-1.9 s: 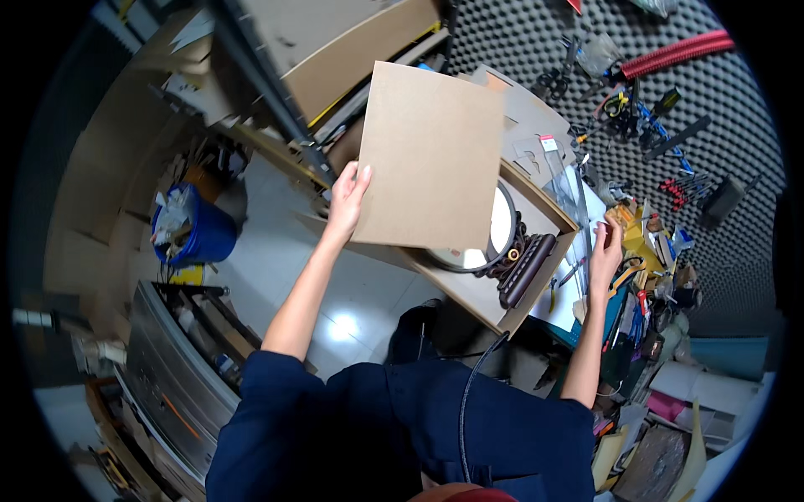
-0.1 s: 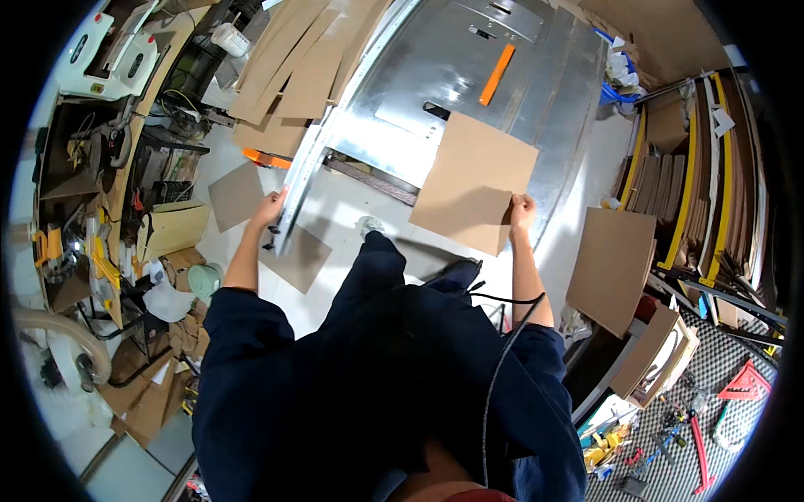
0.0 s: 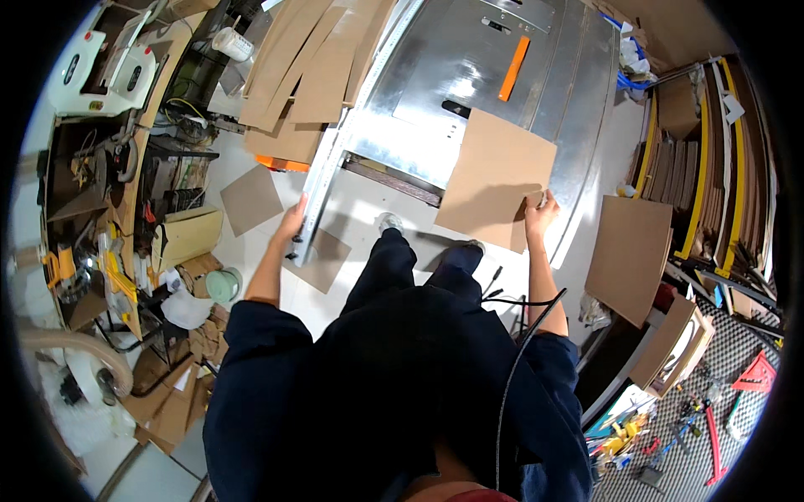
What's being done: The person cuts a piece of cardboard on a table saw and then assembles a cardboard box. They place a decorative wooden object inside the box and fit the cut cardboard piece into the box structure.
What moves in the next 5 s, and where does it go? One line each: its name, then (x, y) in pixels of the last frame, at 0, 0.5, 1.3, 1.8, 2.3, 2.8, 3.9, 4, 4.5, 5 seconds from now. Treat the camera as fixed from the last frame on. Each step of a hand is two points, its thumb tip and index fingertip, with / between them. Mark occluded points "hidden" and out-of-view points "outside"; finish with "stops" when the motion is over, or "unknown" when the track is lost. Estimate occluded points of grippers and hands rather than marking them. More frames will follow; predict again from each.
brown cardboard sheet: (498, 179) (501, 178) (496, 178) (496, 178) (496, 178) (496, 178) (504, 182) (500, 183) (484, 172) (475, 162)
aluminium saw fence with measuring scale: (343, 125) (349, 133) (402, 161) (398, 167) (398, 170) (398, 172) (407, 91) stops
left hand: (309, 191)/(309, 203) (308, 198)/(312, 203) (405, 140)/(406, 114) (406, 149)/(408, 118) (406, 150)/(409, 117) (405, 150)/(410, 118) (262, 181)/(270, 185) (259, 176)/(265, 180) (265, 176)/(263, 174) (413, 216)/(417, 178)
right hand: (525, 198)/(544, 188) (494, 202)/(517, 186) (371, 217)/(401, 209) (374, 216)/(398, 217) (374, 216)/(396, 221) (373, 215)/(394, 222) (510, 225)/(533, 206) (501, 228)/(526, 206) (483, 224)/(512, 199) (469, 220)/(500, 187)

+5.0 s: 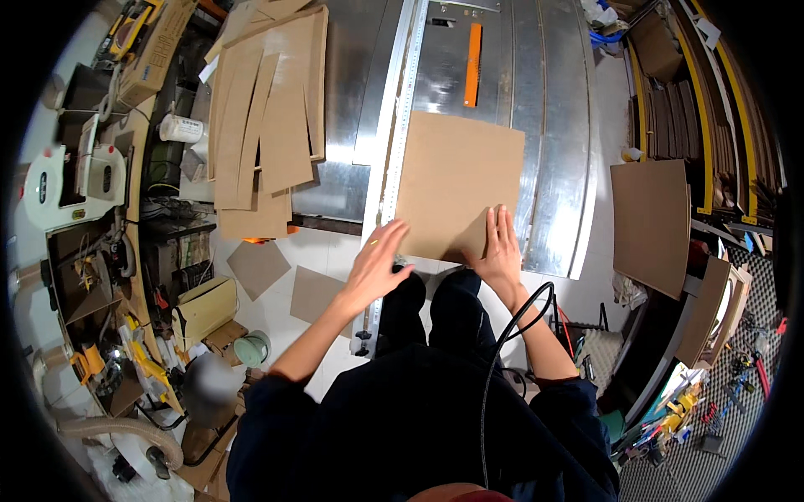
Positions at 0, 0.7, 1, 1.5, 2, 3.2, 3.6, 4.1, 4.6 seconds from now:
brown cardboard sheet: (460, 188) (452, 185) (453, 183) (458, 167) (461, 154) (467, 88) (467, 63) (449, 38) (450, 2)
brown cardboard offcut strip: hidden hidden hidden hidden hidden hidden hidden (508, 45) (541, 175)
left hand: (407, 266)/(399, 225) (402, 250)/(408, 186) (402, 246)/(410, 182) unknown
right hand: (469, 252)/(495, 209) (476, 262)/(487, 209) (480, 259)/(487, 207) (493, 242)/(495, 192) (497, 231)/(503, 179) (512, 154)/(513, 108) (514, 125)/(513, 82) (524, 104)/(522, 64) (545, 246)/(548, 209)

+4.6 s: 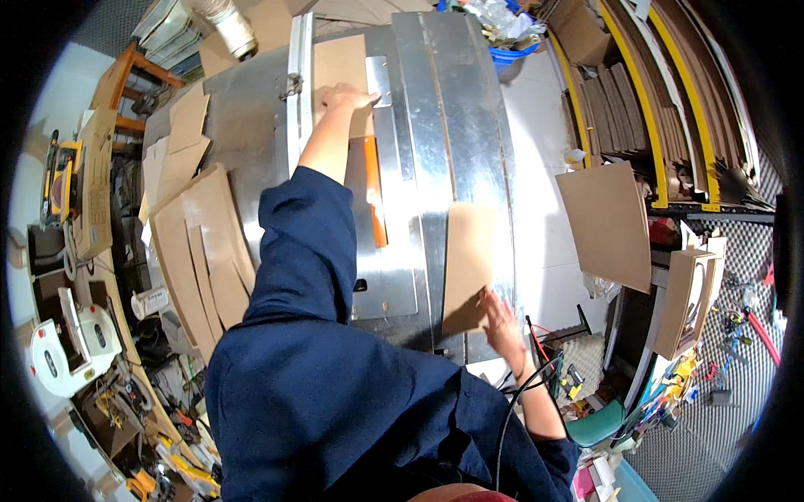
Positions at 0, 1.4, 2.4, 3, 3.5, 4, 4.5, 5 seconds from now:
brown cardboard sheet: (340, 83) (649, 393) (680, 354) (681, 353) (681, 350) (667, 347) stops
brown cardboard offcut strip: (469, 266) (547, 354) hidden hidden hidden hidden hidden hidden
round ornament on carved wooden stand: hidden (706, 361) (703, 310) (695, 311) (689, 305) stops
left hand: (373, 105)/(345, 95) (618, 356)/(620, 344) (676, 283)/(681, 279) (678, 273)/(685, 267) (681, 257)/(691, 257) (689, 248)/(697, 241) (687, 245)/(689, 233) (687, 243)/(686, 230)
right hand: (487, 323)/(482, 292) (639, 407)/(637, 398) (678, 361)/(675, 364) (678, 359)/(675, 362) (679, 356)/(676, 359) (662, 350)/(660, 354) stops

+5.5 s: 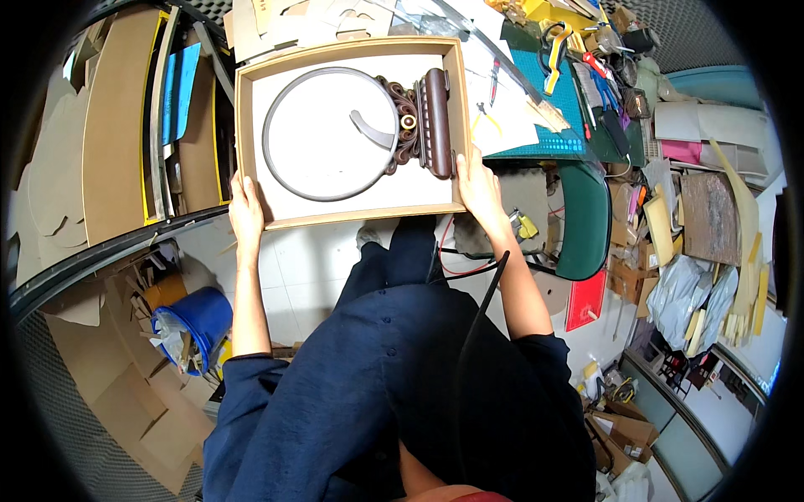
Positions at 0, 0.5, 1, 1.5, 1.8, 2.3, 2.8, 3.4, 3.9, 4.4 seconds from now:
left hand: (247, 180)/(237, 169) (258, 187)/(240, 168) (257, 187)/(240, 169) (349, 114)/(347, 83) (432, 67)/(445, 42) (431, 62)/(449, 43) (429, 62)/(449, 42) (448, 100)/(437, 69) (448, 168)/(445, 139) (450, 169)/(446, 141)
right hand: (461, 159)/(473, 144) (460, 175)/(475, 147) (462, 169)/(477, 159) (461, 166)/(476, 154) (460, 168)/(472, 157) (458, 171)/(470, 151) (457, 167)/(469, 152) (461, 163)/(470, 152) (458, 176)/(471, 156) (463, 172)/(471, 154)

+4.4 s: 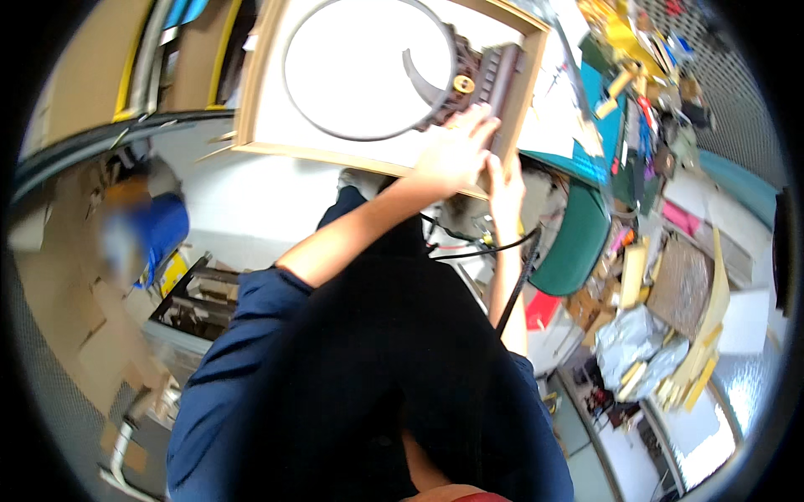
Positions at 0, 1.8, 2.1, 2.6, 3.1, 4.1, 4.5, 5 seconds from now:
brown cardboard offcut strip: hidden (280, 392) (284, 404) (306, 439) (302, 456) (292, 443) stops
left hand: (487, 153)/(496, 123) (311, 360)/(303, 378) (310, 372)/(310, 377) (330, 413)/(328, 397) (315, 438)/(319, 437) (298, 414)/(291, 416) (303, 424)/(297, 425) (358, 422)/(358, 422)
right hand: (494, 158)/(506, 143) (409, 224)/(420, 215) (392, 218)/(403, 211) (289, 304)/(292, 287) (362, 303)/(367, 294) (412, 327)/(421, 314) (411, 319)/(419, 312) (404, 319)/(408, 315)

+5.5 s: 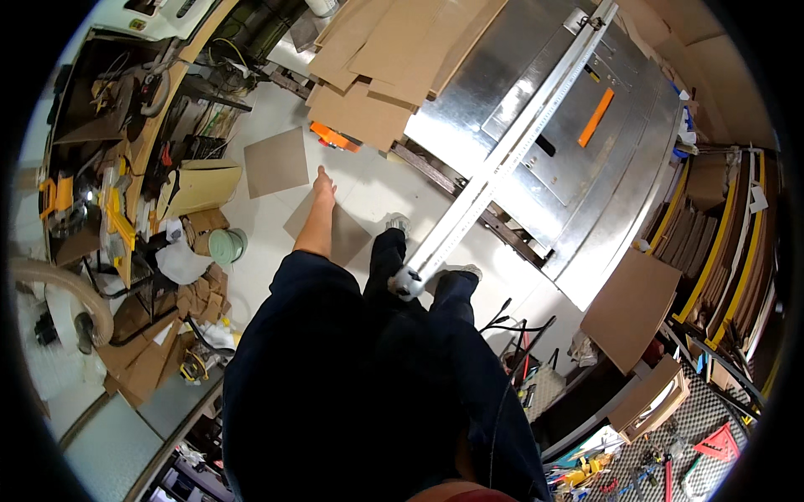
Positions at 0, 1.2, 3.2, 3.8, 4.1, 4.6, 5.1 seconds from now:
long steel ruler: hidden hidden (603, 434) (603, 434) (604, 433) (600, 438) (616, 453)
left hand: (320, 163)/(322, 171) (307, 116)/(309, 130) unknown
right hand: (497, 363)/(494, 366) (409, 374)/(404, 375) (569, 425)/(565, 426) (575, 430)/(572, 439) (575, 431)/(572, 438) (571, 441)/(569, 445) (585, 465)/(581, 469)

